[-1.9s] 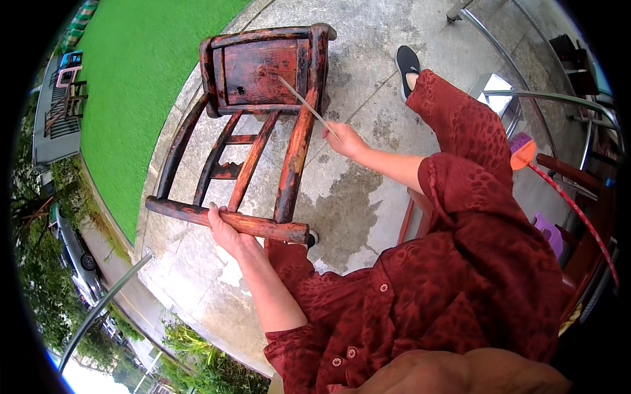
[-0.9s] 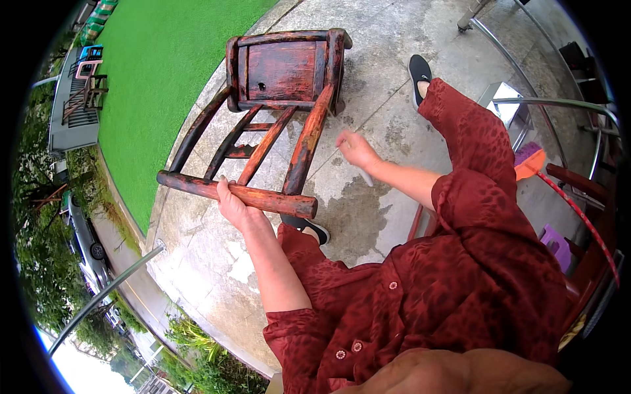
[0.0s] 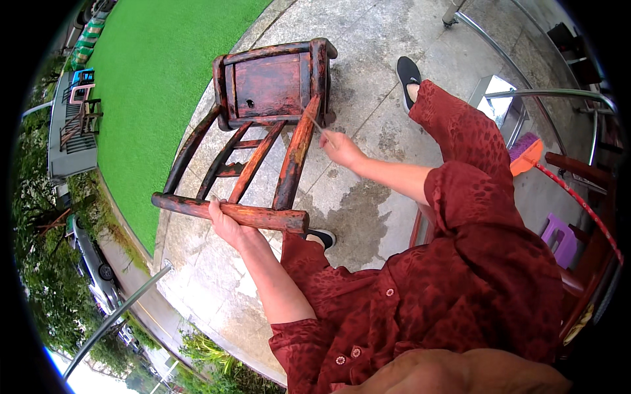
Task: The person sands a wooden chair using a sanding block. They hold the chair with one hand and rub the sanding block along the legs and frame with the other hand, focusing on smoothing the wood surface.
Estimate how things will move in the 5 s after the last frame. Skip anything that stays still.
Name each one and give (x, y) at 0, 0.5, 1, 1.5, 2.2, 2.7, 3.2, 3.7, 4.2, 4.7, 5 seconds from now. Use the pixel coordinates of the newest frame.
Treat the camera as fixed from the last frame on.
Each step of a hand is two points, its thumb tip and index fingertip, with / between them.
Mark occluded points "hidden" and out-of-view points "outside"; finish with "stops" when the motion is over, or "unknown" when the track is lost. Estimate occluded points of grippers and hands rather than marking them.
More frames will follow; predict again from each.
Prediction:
steel cleaver knife: (319, 129) (319, 115) (306, 154) (314, 129) (333, 122) (324, 117) (331, 100) (326, 112) (334, 100) stops
left hand: (210, 199)/(218, 203) (211, 200)/(218, 203) (209, 201)/(216, 204) (208, 198)/(216, 200) (209, 198)/(216, 200) (207, 198)/(213, 201) (211, 198)/(220, 201) (216, 203)/(225, 205) (218, 200)/(226, 202) stops
right hand: (323, 143)/(323, 144) (330, 135)/(329, 137) (318, 179)/(316, 178) (322, 150)/(323, 149) (331, 137)/(331, 139) (336, 137)/(336, 139) (359, 113)/(353, 111) (356, 121)/(352, 122) (362, 115)/(359, 114) (364, 101)/(362, 105) (369, 103)/(367, 106)

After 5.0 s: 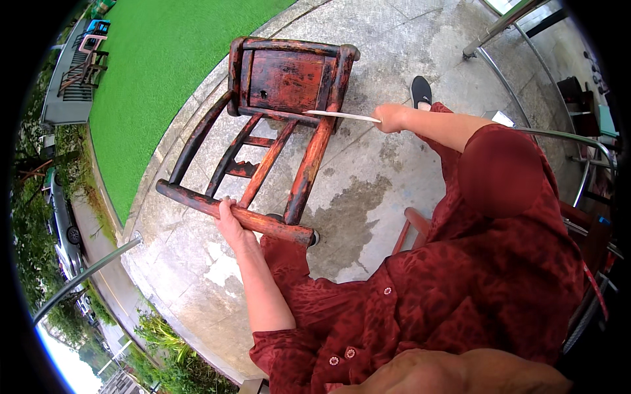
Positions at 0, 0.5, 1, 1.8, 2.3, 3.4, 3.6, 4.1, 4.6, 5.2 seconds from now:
worn red and black wooden chair: (273, 128) (274, 128) (297, 135) (313, 152) (315, 146) (303, 151) (302, 150) (295, 157) stops
steel cleaver knife: (348, 116) (367, 107) (380, 156) (335, 209) (363, 160) (366, 159) (364, 168) (337, 195) (369, 160) (353, 193)
left hand: (224, 198)/(226, 202) (209, 173)/(208, 180) (227, 171)/(223, 180) (261, 173)/(249, 176) (264, 181)/(252, 188) (268, 180)/(253, 187) (268, 180)/(253, 187) (269, 184)/(253, 189) (269, 181)/(252, 186) (266, 178)/(251, 183)
right hand: (384, 125)/(381, 126) (390, 131)/(390, 132) (381, 169)/(382, 169) (366, 213)/(342, 201) (386, 166)/(366, 162) (383, 167)/(362, 163) (382, 176)/(359, 171) (367, 186)/(343, 187) (389, 169)/(368, 162) (387, 194)/(366, 183)

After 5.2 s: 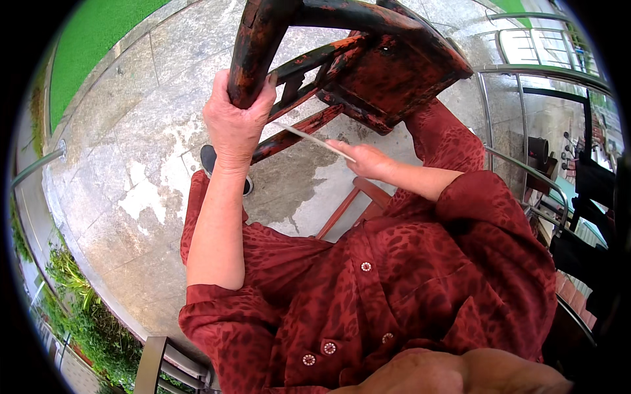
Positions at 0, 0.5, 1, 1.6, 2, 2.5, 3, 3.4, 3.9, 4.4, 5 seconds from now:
worn red and black wooden chair: (321, 73) (326, 70) (325, 69) (326, 68) (324, 69) (325, 69) (324, 67) (326, 66) (340, 60) (335, 50) (325, 46)
steel cleaver knife: (320, 143) (358, 130) (358, 128) (368, 118) (366, 115) (368, 113) (364, 111) (359, 120) (317, 150) (343, 131) (346, 128)
left hand: (271, 80)/(248, 80) (275, 73)/(251, 74) (272, 70)/(250, 70) (268, 77)/(245, 77) (266, 84)/(245, 84) (265, 85)/(244, 86) (264, 84)/(243, 85) (269, 76)/(246, 77) (265, 57)/(242, 63) (232, 50)/(218, 63) (215, 49)/(204, 64)
right hand: (356, 155)/(337, 137) (374, 151)/(362, 131) (366, 150)/(356, 131) (387, 137)/(374, 123) (388, 133)/(372, 120) (390, 125)/(374, 117) (387, 122)/(375, 119) (374, 139)/(364, 126) (345, 166)/(337, 149) (359, 152)/(356, 141) (360, 150)/(358, 143)

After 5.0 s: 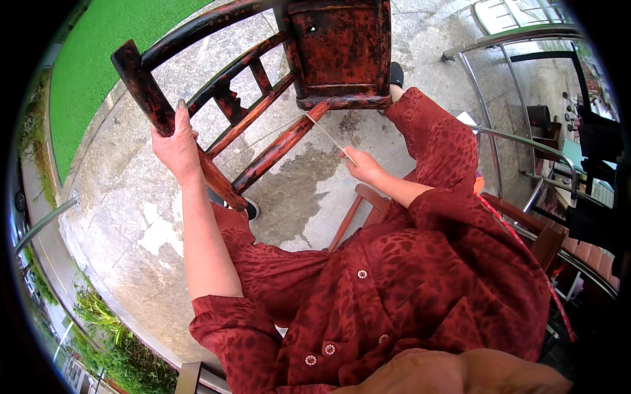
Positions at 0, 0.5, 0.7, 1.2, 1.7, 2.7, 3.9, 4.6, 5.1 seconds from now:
steel cleaver knife: (333, 141) (349, 127) (339, 135) (346, 129) (344, 134) (351, 118) (321, 155) (316, 165) (342, 124)
left hand: (183, 103)/(178, 117) (182, 101)/(177, 115) (179, 100)/(175, 115) (182, 101)/(176, 116) (183, 100)/(178, 115) (186, 100)/(181, 115) (196, 111)/(190, 125) stops
right hand: (350, 159)/(347, 153) (357, 151)/(358, 148) (351, 154)/(353, 154) (352, 152)/(353, 153) (351, 152)/(352, 154) (369, 136)/(369, 139) (348, 162)/(346, 159) (344, 173)/(340, 169) (353, 150)/(352, 146)

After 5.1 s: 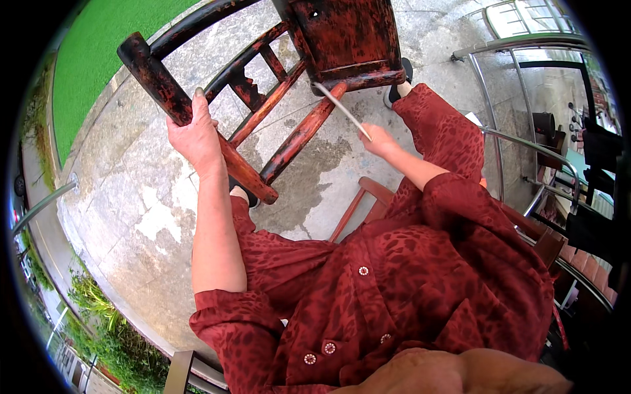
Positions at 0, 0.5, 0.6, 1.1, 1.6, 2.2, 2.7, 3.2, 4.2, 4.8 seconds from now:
worn red and black wooden chair: (290, 65) (286, 64) (285, 64) (287, 62) (287, 69) (305, 66) (297, 73) (324, 68) (296, 69) (299, 62)
steel cleaver knife: (348, 115) (335, 134) (326, 144) (348, 111) (353, 118) (335, 131) (322, 127) (322, 130) (339, 108) (309, 149)
left hand: (200, 92)/(193, 105) (198, 92)/(195, 105) (200, 92)/(197, 105) (204, 92)/(198, 104) (231, 92)/(220, 100) (267, 91)/(244, 90) (251, 98)/(233, 101) (272, 102)/(248, 94) (240, 89)/(220, 91) (222, 80)/(213, 88)
right hand: (358, 142)/(357, 138) (350, 151)/(349, 148) (347, 157)/(346, 154) (363, 137)/(364, 138) (362, 140)/(359, 141) (328, 141)/(325, 132) (333, 146)/(325, 126) (352, 139)/(331, 126) (361, 129)/(343, 117) (342, 159)/(325, 144)

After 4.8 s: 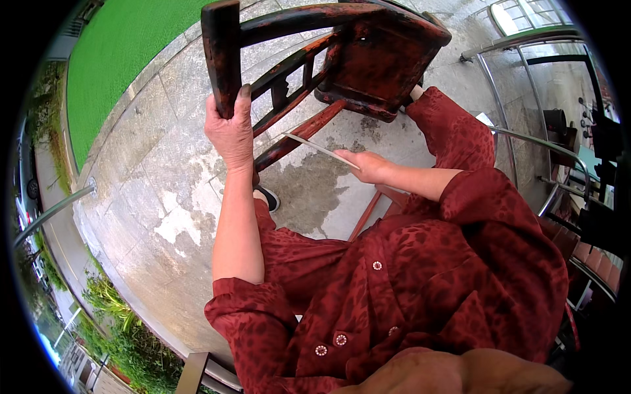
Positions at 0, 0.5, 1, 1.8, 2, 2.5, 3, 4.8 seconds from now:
worn red and black wooden chair: (315, 71) (330, 70) (338, 79) (330, 88) (330, 89) (321, 93) (323, 93) (329, 79)
steel cleaver knife: (327, 153) (348, 133) (359, 144) (355, 155) (327, 190) (335, 173) (358, 156) (350, 164)
left hand: (244, 89)/(235, 96) (256, 97)/(252, 105) (285, 101)/(276, 107) (283, 113)/(275, 121) (284, 114)/(275, 121) (288, 117)/(276, 116) (287, 110)/(275, 117) (284, 91)/(275, 98)
right hand: (359, 162)/(342, 148) (369, 154)/(359, 140) (355, 148)/(347, 156) (345, 163)/(343, 175) (328, 192)/(329, 207) (334, 178)/(334, 189) (347, 167)/(348, 180) (346, 178)/(351, 191)

